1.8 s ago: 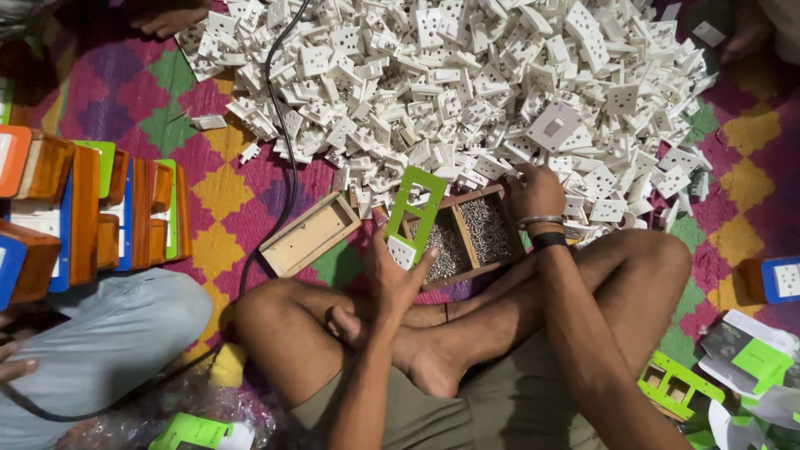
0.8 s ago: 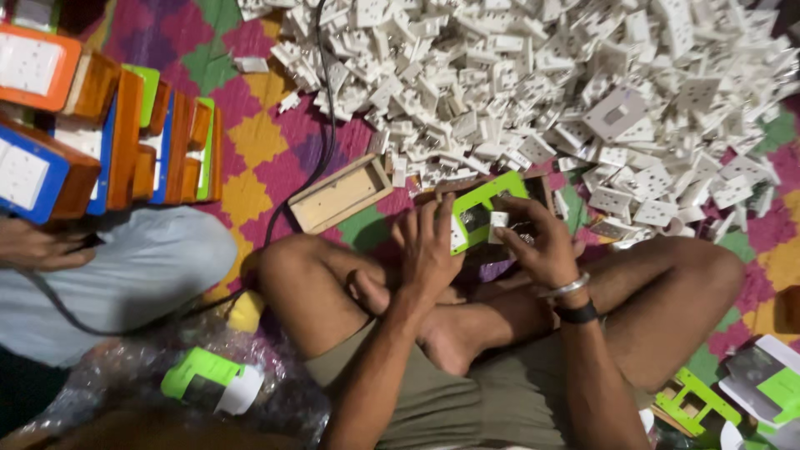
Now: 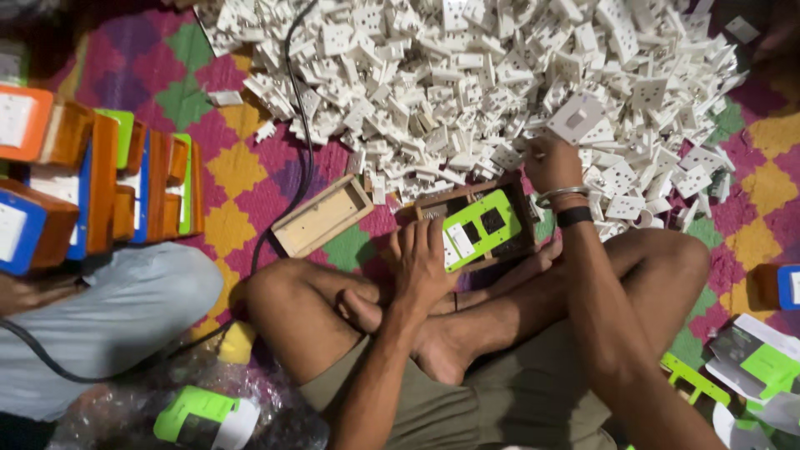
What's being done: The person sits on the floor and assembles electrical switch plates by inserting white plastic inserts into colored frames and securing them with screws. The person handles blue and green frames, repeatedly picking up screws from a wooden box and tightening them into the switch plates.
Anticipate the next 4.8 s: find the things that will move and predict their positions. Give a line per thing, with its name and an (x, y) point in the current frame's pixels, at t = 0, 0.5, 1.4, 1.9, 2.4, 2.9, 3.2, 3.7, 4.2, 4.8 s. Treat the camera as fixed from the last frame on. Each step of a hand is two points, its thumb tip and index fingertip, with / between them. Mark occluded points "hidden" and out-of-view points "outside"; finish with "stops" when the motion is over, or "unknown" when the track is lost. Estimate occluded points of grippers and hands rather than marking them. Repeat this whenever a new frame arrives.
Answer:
green switch plate frame with white socket: (479, 230) (479, 228) (470, 225) (467, 218) (468, 216) (449, 223) (451, 222) (455, 222) (459, 224) (461, 225)
small white switch insert: (461, 240) (461, 239) (456, 236) (450, 231) (450, 229) (430, 235) (431, 235) (436, 235) (440, 237) (446, 238)
small white switch insert: hidden hidden (498, 204) (463, 222) (461, 220) (440, 228) (441, 226) (446, 226) (449, 228) (454, 230)
left hand: (465, 262)/(441, 217) (463, 263)/(441, 217) (456, 259)/(433, 211) (449, 260)/(427, 210) (451, 253)/(426, 207) (442, 252)/(411, 205) (445, 249)/(413, 205) (448, 252)/(418, 204) (446, 257)/(421, 208) (439, 260)/(425, 210)
right hand: (521, 144)/(523, 139) (516, 140)/(521, 140) (513, 216)/(514, 215) (474, 235)/(481, 228) (490, 222)/(505, 215) (504, 213)/(506, 210) (496, 235)/(494, 225) (494, 235)/(487, 226) (464, 244)/(464, 242) (468, 244)/(467, 244)

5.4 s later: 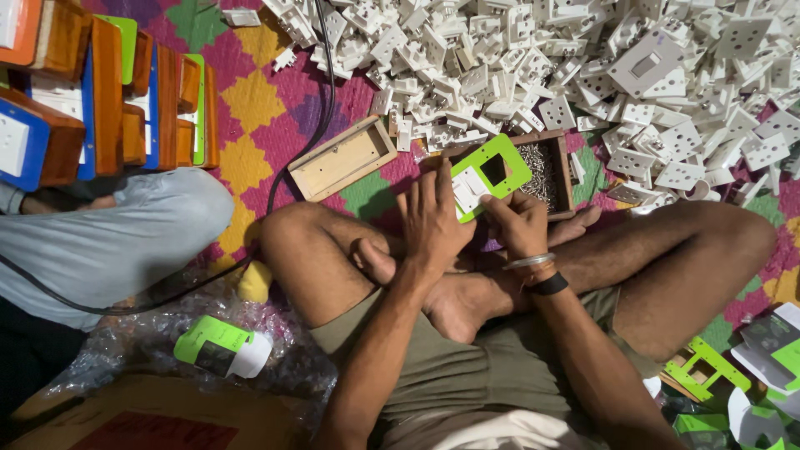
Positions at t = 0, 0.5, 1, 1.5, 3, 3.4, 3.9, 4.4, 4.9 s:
green switch plate frame with white socket: (485, 179) (471, 170) (480, 175) (489, 179) (479, 174) (489, 176) (497, 188) (503, 193) (502, 198)
small white switch insert: (464, 193) (450, 185) (459, 190) (470, 191) (458, 188) (468, 192) (479, 200) (486, 203) (484, 207)
small white switch insert: (475, 184) (461, 176) (470, 181) (480, 183) (469, 180) (479, 183) (490, 193) (497, 198) (495, 202)
left hand: (470, 215)/(445, 159) (467, 205)/(428, 154) (472, 207)/(440, 156) (463, 214)/(450, 159) (476, 205)/(438, 156) (477, 210)/(448, 155) (467, 224)/(465, 166) (469, 230)/(475, 169) (478, 227)/(475, 173)
right hand: (487, 196)/(493, 210) (524, 196)/(529, 186) (525, 189)/(536, 191) (484, 210)/(478, 206) (528, 192)/(521, 185) (542, 180)/(549, 177) (518, 190)/(523, 183) (504, 191)/(506, 182) (504, 192)/(516, 181)

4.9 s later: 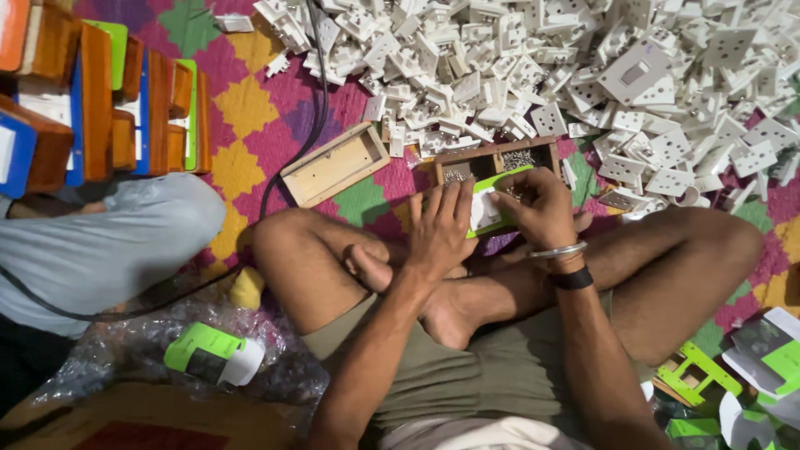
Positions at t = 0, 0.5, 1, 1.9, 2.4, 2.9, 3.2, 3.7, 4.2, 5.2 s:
green switch plate frame with white socket: (495, 204) (480, 195) (448, 218) (440, 222) (459, 194) (441, 180) (464, 190) (491, 205) (491, 209) (471, 197)
small white switch insert: (478, 212) (461, 207) (441, 227) (433, 229) (440, 207) (425, 194) (442, 202) hidden hidden (455, 209)
small white switch insert: (489, 207) (473, 199) (451, 217) (443, 219) (453, 199) (436, 183) (454, 194) hidden hidden (468, 201)
left hand: (472, 232)/(469, 178) (482, 236)/(446, 174) (439, 208)/(433, 203) (430, 209)/(428, 208) (457, 227)/(431, 169) (443, 210)/(411, 162) (451, 224)/(430, 166) (453, 240)/(463, 181) (464, 247)/(468, 187) (469, 239)/(439, 183)
right hand: (497, 197)/(509, 187) (515, 184)/(508, 196) (492, 194)/(488, 204) (481, 196)/(486, 207) (502, 179)/(486, 188) (484, 191)/(499, 190) (513, 184)/(516, 182) (477, 208)/(480, 199) (478, 209)/(484, 201) (513, 186)/(503, 188)

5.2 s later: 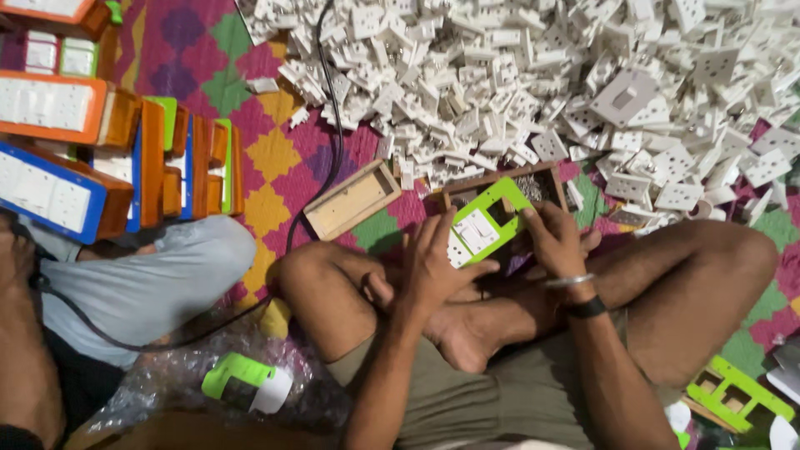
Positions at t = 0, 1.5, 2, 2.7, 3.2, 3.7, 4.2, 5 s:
green switch plate frame with white socket: (485, 222) (477, 242) (475, 244) (475, 244) (475, 244) (473, 244) (475, 243) (485, 224)
small white switch insert: (470, 235) (472, 251) (470, 251) (470, 251) (471, 250) (467, 251) (468, 249) (475, 233)
left hand: (485, 264)/(452, 211) (460, 243)/(459, 233) (458, 246)/(457, 234) (458, 245)/(457, 234) (456, 242)/(458, 235) (454, 244)/(454, 235) (455, 241)/(452, 229) (479, 263)/(481, 217)
right hand: (526, 210)/(518, 212) (521, 212)/(514, 212) (517, 215)/(510, 213) (517, 213)/(516, 219) (519, 210)/(513, 214) (513, 213)/(509, 212) (513, 211)/(511, 211) (526, 183)/(515, 202)

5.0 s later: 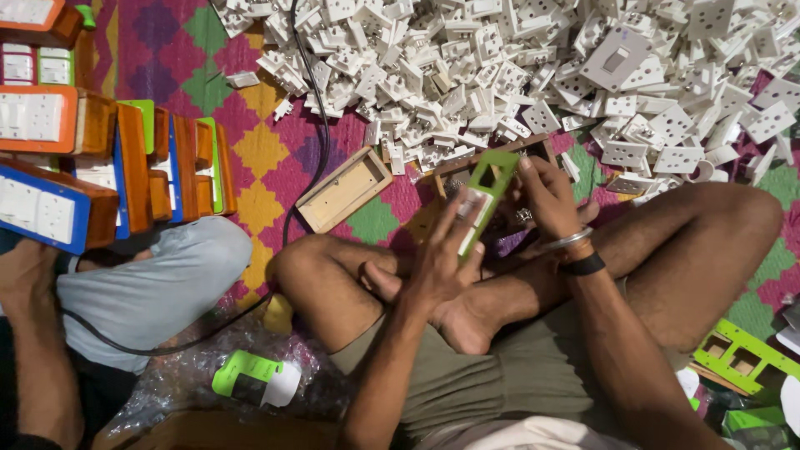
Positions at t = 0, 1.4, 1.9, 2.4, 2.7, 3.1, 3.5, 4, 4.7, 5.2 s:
green switch plate frame with white socket: (482, 204) (444, 198) (398, 199) (437, 202) (439, 199) (444, 201) (442, 200) (445, 201) (446, 201) (434, 196)
small white switch insert: (472, 214) (441, 206) (399, 206) (434, 210) (436, 208) (440, 210) (440, 208) (443, 208) (442, 211) (432, 201)
small white switch insert: (479, 201) (446, 192) (404, 193) (439, 196) (440, 194) (446, 195) (445, 193) (447, 195) (446, 196) (435, 186)
left hand: (478, 244)/(477, 197) (407, 219)/(434, 209) (363, 222)/(389, 203) (403, 224)/(429, 215) (405, 220)/(428, 211) (410, 220)/(431, 214) (409, 219)/(434, 213) (412, 221)/(435, 213) (410, 219)/(437, 211) (398, 213)/(426, 200)
right hand: (521, 159)/(512, 180) (466, 197)/(463, 198) (431, 201)/(435, 196) (456, 201)/(455, 203) (460, 202)/(465, 197) (457, 204)/(469, 202) (459, 205)/(465, 199) (464, 206)/(467, 200) (461, 210)/(475, 204) (449, 233)/(457, 191)

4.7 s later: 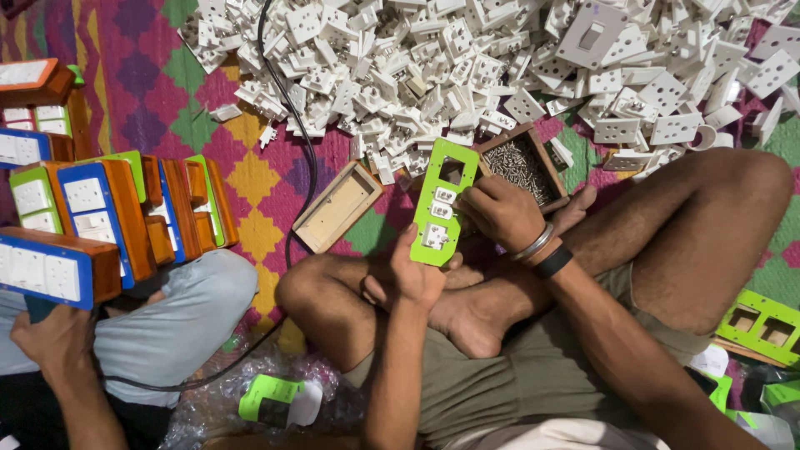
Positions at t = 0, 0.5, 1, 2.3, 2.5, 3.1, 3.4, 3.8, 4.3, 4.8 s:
green switch plate frame with white socket: (444, 201) (431, 198) (436, 199) (431, 191) (429, 193) (440, 193) (439, 193) (439, 192) (438, 193) (471, 167)
small white switch insert: (441, 211) (430, 203) (433, 205) (431, 199) (428, 200) (439, 202) (437, 202) (437, 201) (436, 201) (471, 174)
small white switch insert: (444, 196) (431, 188) (437, 191) (432, 185) (430, 186) (441, 187) (440, 187) (440, 186) (438, 187) (473, 160)
left hand: (410, 225)/(437, 212) (398, 219)/(424, 202) (403, 220)/(427, 206) (405, 214)/(429, 195) (404, 216)/(426, 195) (414, 217)/(437, 205) (411, 217)/(434, 204) (412, 217)/(435, 206) (409, 219)/(431, 207) (448, 183)/(469, 173)
right hand: (460, 208)/(473, 201) (451, 234)/(453, 190) (463, 204)/(462, 186) (467, 216)/(469, 216) (465, 219)/(465, 215) (462, 201)/(459, 205) (458, 204)/(457, 209) (458, 204)/(457, 210) (455, 207)/(462, 203) (480, 180)/(492, 185)

